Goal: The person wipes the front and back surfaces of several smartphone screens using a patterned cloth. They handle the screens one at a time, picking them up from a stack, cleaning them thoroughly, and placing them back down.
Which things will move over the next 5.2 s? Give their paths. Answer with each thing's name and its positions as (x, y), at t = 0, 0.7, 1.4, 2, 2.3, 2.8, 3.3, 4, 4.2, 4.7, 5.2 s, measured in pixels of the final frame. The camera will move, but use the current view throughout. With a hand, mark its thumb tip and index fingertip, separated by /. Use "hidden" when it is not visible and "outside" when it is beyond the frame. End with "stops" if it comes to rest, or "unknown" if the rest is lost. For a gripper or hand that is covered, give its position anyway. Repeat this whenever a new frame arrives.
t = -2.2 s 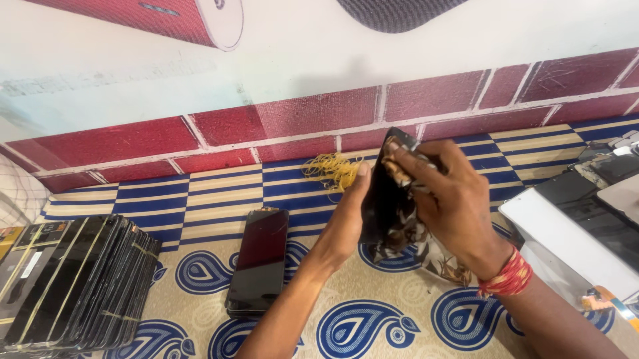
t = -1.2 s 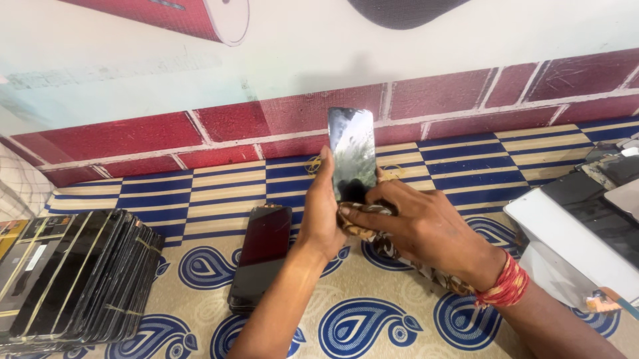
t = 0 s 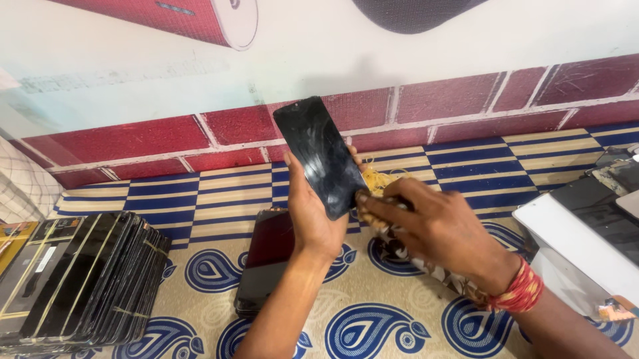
smartphone screen panel: (321, 158) (337, 159) (343, 160) (358, 165) (378, 174) (380, 176) (387, 185) (386, 186) (385, 187) (363, 172) (380, 187)
brown and white patterned cloth: (394, 239) (392, 243) (409, 228) (385, 243) (420, 220) (395, 219) (429, 207) (419, 200) (418, 199) (376, 218) (418, 199)
left hand: (284, 155)/(335, 139) (299, 155)/(360, 150) (306, 152)/(351, 142) (322, 152)/(376, 157) (344, 163)/(382, 152) (350, 160)/(394, 172) (361, 168)/(404, 167) (359, 170)/(394, 170) (361, 167)/(401, 174) (334, 158)/(378, 161) (365, 168)/(400, 168)
right hand: (394, 223)/(361, 200) (390, 221)/(357, 204) (429, 196)/(387, 164) (389, 238)/(359, 207) (432, 186)/(394, 160) (408, 223)/(367, 203) (450, 175)/(414, 143) (435, 176)/(398, 143) (436, 183)/(401, 145) (391, 234)/(349, 225) (444, 184)/(406, 139)

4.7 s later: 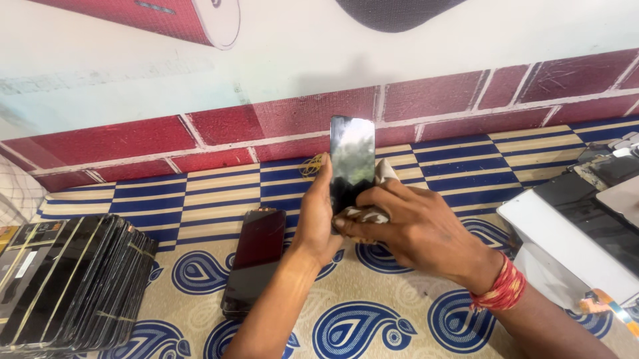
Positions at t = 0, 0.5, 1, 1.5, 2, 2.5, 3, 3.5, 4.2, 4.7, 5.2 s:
smartphone screen panel: (352, 172) (370, 186) (359, 176) (354, 172) (376, 191) (380, 192) (369, 185) (354, 173) (369, 182) (348, 170) (345, 172)
brown and white patterned cloth: (365, 217) (407, 198) (370, 210) (364, 220) (405, 194) (412, 204) (405, 200) (397, 210) (414, 202) (385, 233) (397, 229)
left hand: (323, 159)/(367, 161) (353, 168)/(389, 167) (331, 161)/(368, 181) (324, 157)/(369, 175) (360, 168)/(402, 175) (362, 168)/(401, 175) (346, 161)/(388, 168) (321, 151)/(356, 140) (336, 159)/(386, 172) (312, 150)/(359, 155) (308, 150)/(352, 146)
right hand: (381, 233)/(338, 225) (432, 183)/(394, 139) (377, 220)/(342, 206) (366, 233)/(335, 223) (427, 177)/(387, 139) (428, 185)/(399, 132) (431, 179)/(399, 128) (419, 200)/(374, 166) (433, 175)/(392, 153) (412, 219)/(351, 202) (405, 211)/(361, 175)

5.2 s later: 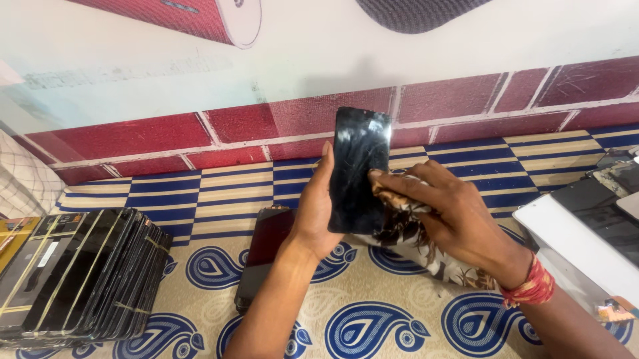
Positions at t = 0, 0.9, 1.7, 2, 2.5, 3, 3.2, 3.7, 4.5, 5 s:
smartphone screen panel: (359, 171) (358, 167) (378, 179) (381, 182) (382, 188) (385, 185) (388, 193) (394, 196) (394, 196) (390, 199)
brown and white patterned cloth: (410, 228) (402, 236) (404, 198) (404, 194) (421, 191) (405, 189) (418, 185) (432, 200) (428, 194) (415, 189)
left hand: (323, 147)/(367, 145) (322, 146)/(371, 150) (350, 153)/(393, 166) (354, 149)/(394, 171) (359, 159)/(405, 170) (357, 151)/(397, 173) (366, 165)/(412, 183) (374, 169)/(413, 175) (379, 164)/(425, 186) (376, 166)/(419, 188)
right hand: (419, 211)/(375, 174) (426, 211)/(366, 190) (393, 206)/(367, 185) (388, 208)/(368, 181) (418, 194)/(406, 137) (406, 200)/(372, 176) (425, 188)/(400, 145) (461, 185)/(415, 130) (455, 178)/(413, 130) (433, 191)/(401, 136)

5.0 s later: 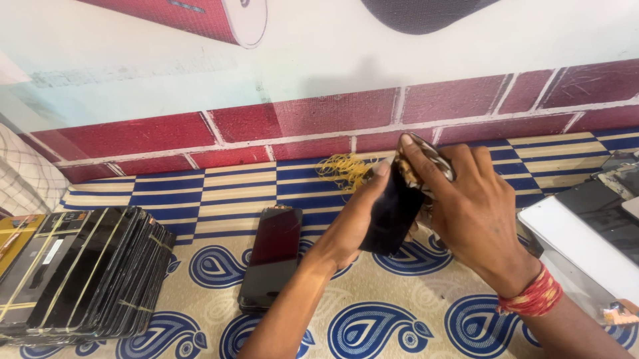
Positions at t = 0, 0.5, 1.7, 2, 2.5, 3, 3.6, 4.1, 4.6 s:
smartphone screen panel: (394, 199) (391, 196) (386, 187) (376, 188) (370, 182) (366, 182) (371, 183) (372, 180) (381, 192)
brown and white patterned cloth: (419, 189) (416, 201) (388, 211) (378, 220) (374, 228) (368, 233) (402, 203) (386, 215) (423, 202)
left hand: (381, 166)/(423, 189) (375, 165)/(414, 181) (332, 150)/(399, 183) (326, 151)/(393, 182) (319, 150)/(385, 178) (315, 151)/(386, 177) (329, 150)/(390, 173) (337, 146)/(386, 164) (356, 162)/(387, 161)
right hand: (438, 192)/(406, 137) (436, 189)/(394, 149) (410, 219)/(360, 203) (402, 227)/(352, 220) (393, 234)/(345, 230) (389, 243)/(341, 238) (391, 223)/(369, 183) (407, 220)/(356, 210) (440, 188)/(406, 140)

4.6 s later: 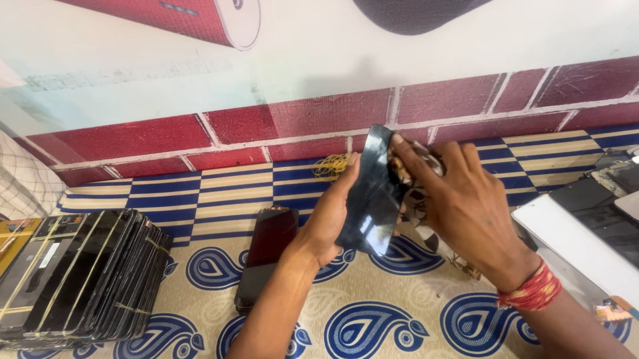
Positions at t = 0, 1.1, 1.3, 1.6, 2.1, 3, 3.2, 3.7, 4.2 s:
smartphone screen panel: (374, 191) (376, 196) (366, 199) (356, 216) (346, 221) (342, 218) stops
brown and white patterned cloth: (415, 201) (420, 199) (418, 200) (402, 205) (389, 195) (405, 216) (402, 218) (400, 222) (401, 225)
left hand: (348, 162)/(380, 160) (349, 159)/(398, 175) (347, 158)/(396, 178) (356, 167)/(382, 173) (348, 184)/(361, 168) (346, 174)/(351, 154) (346, 174)/(350, 156) (345, 176)/(347, 162) (337, 168)/(344, 160)
right hand: (432, 186)/(398, 139) (439, 188)/(403, 133) (442, 192)/(405, 135) (421, 204)/(385, 148) (408, 212)/(377, 152) (404, 204)/(394, 142) (392, 211)/(385, 153) (389, 214)/(376, 163) (391, 207)/(381, 158)

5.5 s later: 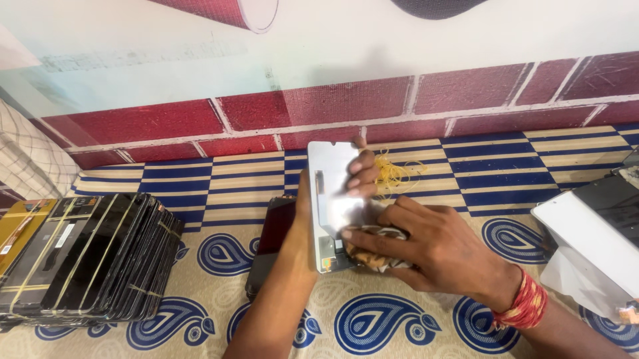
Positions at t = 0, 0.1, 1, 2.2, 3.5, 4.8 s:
smartphone screen panel: (336, 206) (334, 206) (333, 200) (341, 202) (357, 207) (372, 219)
brown and white patterned cloth: (377, 250) (376, 252) (386, 243) (390, 220) (390, 220) (415, 228)
left hand: (332, 145)/(359, 148) (329, 143)/(356, 146) (285, 123)/(367, 120) (299, 126)/(381, 119) (321, 136)/(379, 140) (342, 144)/(395, 154)
right hand: (384, 266)/(349, 235) (376, 267)/(345, 240) (383, 260)/(358, 227) (424, 232)/(367, 192) (409, 231)/(365, 188) (417, 218)/(392, 171)

